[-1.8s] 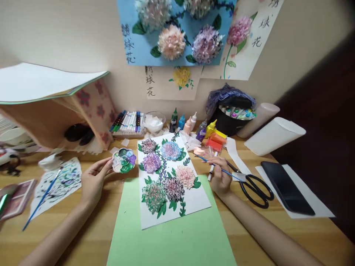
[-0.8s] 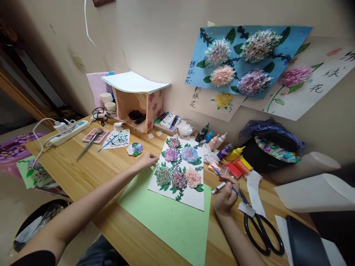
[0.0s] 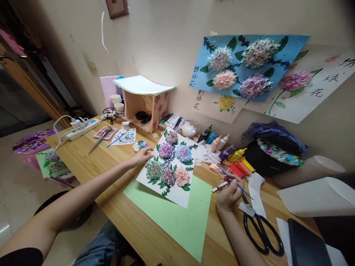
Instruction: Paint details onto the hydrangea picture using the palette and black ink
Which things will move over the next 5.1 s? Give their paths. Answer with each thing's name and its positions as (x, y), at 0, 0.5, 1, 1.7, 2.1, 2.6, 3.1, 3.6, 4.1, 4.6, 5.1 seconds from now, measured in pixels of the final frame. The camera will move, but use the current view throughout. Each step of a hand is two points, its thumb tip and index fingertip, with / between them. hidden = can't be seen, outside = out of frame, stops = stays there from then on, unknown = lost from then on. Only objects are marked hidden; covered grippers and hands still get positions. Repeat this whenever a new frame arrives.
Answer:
white hydrangea picture: (169, 166) (158, 153) (178, 165) stops
small flower-shaped paint palette: (140, 146) (140, 146) (140, 146) (140, 146) (141, 147) (141, 151) (142, 151) (141, 151) (159, 161) (159, 165) (160, 165)
thin blue paintbrush: (236, 183) (240, 189) (267, 210) (203, 199) (151, 146) (148, 142) (149, 144) (180, 169) (195, 194) (192, 192) (190, 192)
left hand: (156, 156)/(156, 154) (148, 139)/(149, 137) (178, 141)/(180, 141) (167, 131)/(171, 133) (134, 140)/(135, 143) (136, 145)/(137, 144) (137, 145)/(138, 145) (137, 146)/(139, 145) (154, 154)/(154, 154) (155, 158)/(154, 157) (155, 159)/(154, 158)
right hand: (235, 180)/(228, 176) (237, 182)/(232, 178) (265, 211)/(262, 208) (208, 199)/(198, 197) (149, 144)/(146, 149) (146, 140)/(145, 145) (146, 142)/(145, 148) (180, 166)/(174, 167) (193, 190)/(185, 191) stops

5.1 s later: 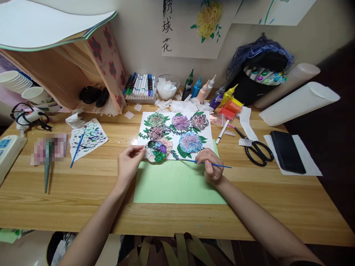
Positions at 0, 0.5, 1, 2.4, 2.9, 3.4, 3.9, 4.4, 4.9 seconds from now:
thin blue paintbrush: (206, 163) (205, 161) (213, 165) (207, 161) (202, 161) (203, 161) (203, 160) (211, 165) (196, 168)
right hand: (206, 160)/(199, 166) (206, 158)/(198, 164) (211, 164)/(202, 162) (206, 158)/(198, 162) (202, 158)/(194, 162) (202, 157)/(194, 161) (203, 157)/(195, 161) (207, 162)/(196, 162) (191, 167)/(182, 162)

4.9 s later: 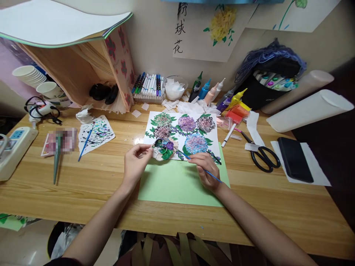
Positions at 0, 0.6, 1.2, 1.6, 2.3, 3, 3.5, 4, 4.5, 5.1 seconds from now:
small flower-shaped paint palette: (163, 149) (164, 149) (165, 149) (148, 135) (122, 127) stops
thin blue paintbrush: (203, 168) (203, 169) (204, 169) (234, 148) (162, 113) (157, 125) (158, 125) (157, 126) (158, 126) (214, 96)
left hand: (155, 149)/(151, 147) (156, 149)/(152, 147) (156, 149)/(153, 148) (139, 137)/(137, 136) (121, 131)/(119, 132) (121, 132)/(121, 132) (122, 132)/(122, 133) (122, 132)/(122, 133) (122, 132)/(122, 133) (121, 125)/(123, 125)
right hand: (198, 167)/(188, 163) (198, 167)/(189, 162) (200, 169)/(190, 163) (228, 145)/(219, 141) (159, 110)/(157, 119) (154, 124)/(152, 131) (154, 123)/(152, 130) (153, 124)/(152, 131) (154, 124)/(152, 130) (212, 89)/(197, 99)

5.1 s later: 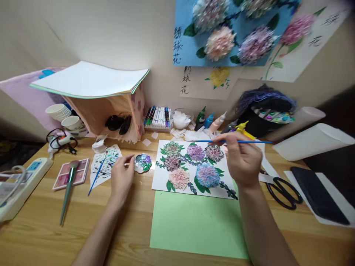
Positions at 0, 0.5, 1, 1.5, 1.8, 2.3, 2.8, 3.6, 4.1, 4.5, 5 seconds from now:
white hydrangea picture: (192, 168) (189, 167) (192, 175) (182, 175) (179, 169) (186, 167) stops
small flower-shaped paint palette: (143, 163) (150, 167) (150, 167) (150, 167) (150, 167) (150, 167) (141, 167) (138, 169) (141, 168) (144, 169) (145, 169)
thin blue paintbrush: (230, 142) outside outside outside outside outside (244, 161) (186, 166) (175, 162) stops
left hand: (136, 157)/(137, 155) (188, 138)/(188, 137) (187, 149)/(185, 146) (169, 156)/(165, 156) (160, 163)/(156, 164) (158, 162)/(158, 166) (135, 164)/(133, 168) (137, 168)/(138, 169) (144, 165)/(145, 165) (146, 166)/(147, 165) (147, 166)/(148, 165)
right hand: (227, 137)/(214, 142) outside/(316, 135) outside/(320, 144) outside/(332, 147) outside/(318, 148) (350, 145)/(292, 151) (233, 155)/(219, 162) (180, 166)/(174, 170) (172, 163)/(168, 166) stops

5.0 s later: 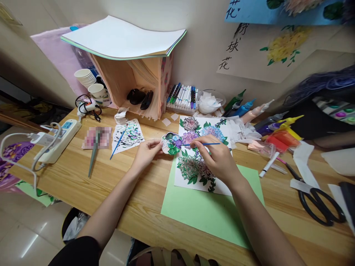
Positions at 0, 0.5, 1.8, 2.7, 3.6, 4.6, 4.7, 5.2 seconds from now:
small flower-shaped paint palette: (171, 143) (177, 143) (249, 130) (247, 130) (248, 141) stops
thin blue paintbrush: (200, 144) (260, 142) (266, 161) (266, 161) (266, 170) (260, 171) (258, 171) (251, 171)
left hand: (167, 143)/(167, 143) (169, 144)/(168, 144) (221, 130)/(211, 131) (219, 131)/(211, 131) (224, 139)/(216, 140) (226, 141)/(218, 142) stops
right hand: (196, 144)/(191, 147) (254, 139)/(238, 139) (259, 160)/(253, 155) (258, 160)/(252, 156) (257, 167)/(254, 161) (250, 167)/(249, 160) (248, 167)/(247, 160) (243, 168)/(241, 160)

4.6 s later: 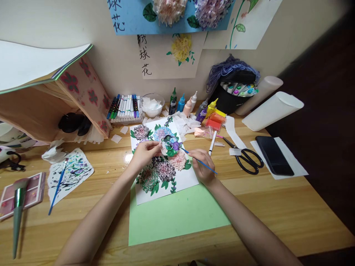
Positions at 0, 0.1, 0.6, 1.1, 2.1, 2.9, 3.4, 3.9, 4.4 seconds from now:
small flower-shaped paint palette: (170, 146) (170, 146) (170, 146) (166, 142) (136, 128) (144, 163) (142, 181) (150, 188) (157, 194)
thin blue paintbrush: (199, 160) (198, 161) (193, 163) (215, 161) (205, 162) (208, 186) (206, 202) (205, 202) (217, 211)
left hand: (166, 144)/(164, 146) (166, 144)/(164, 146) (166, 144)/(164, 146) (161, 141)/(160, 142) (125, 128)/(127, 127) (133, 166)/(134, 162) (129, 186)/(133, 177) (139, 192)/(141, 183) (147, 200)/(149, 190)
right hand: (193, 159)/(188, 155) (192, 160)/(187, 155) (189, 161)/(182, 157) (210, 161)/(206, 157) (202, 161)/(198, 165) (205, 187)/(198, 188) (198, 200)/(193, 203) (199, 201)/(193, 204) (206, 207)/(201, 209)

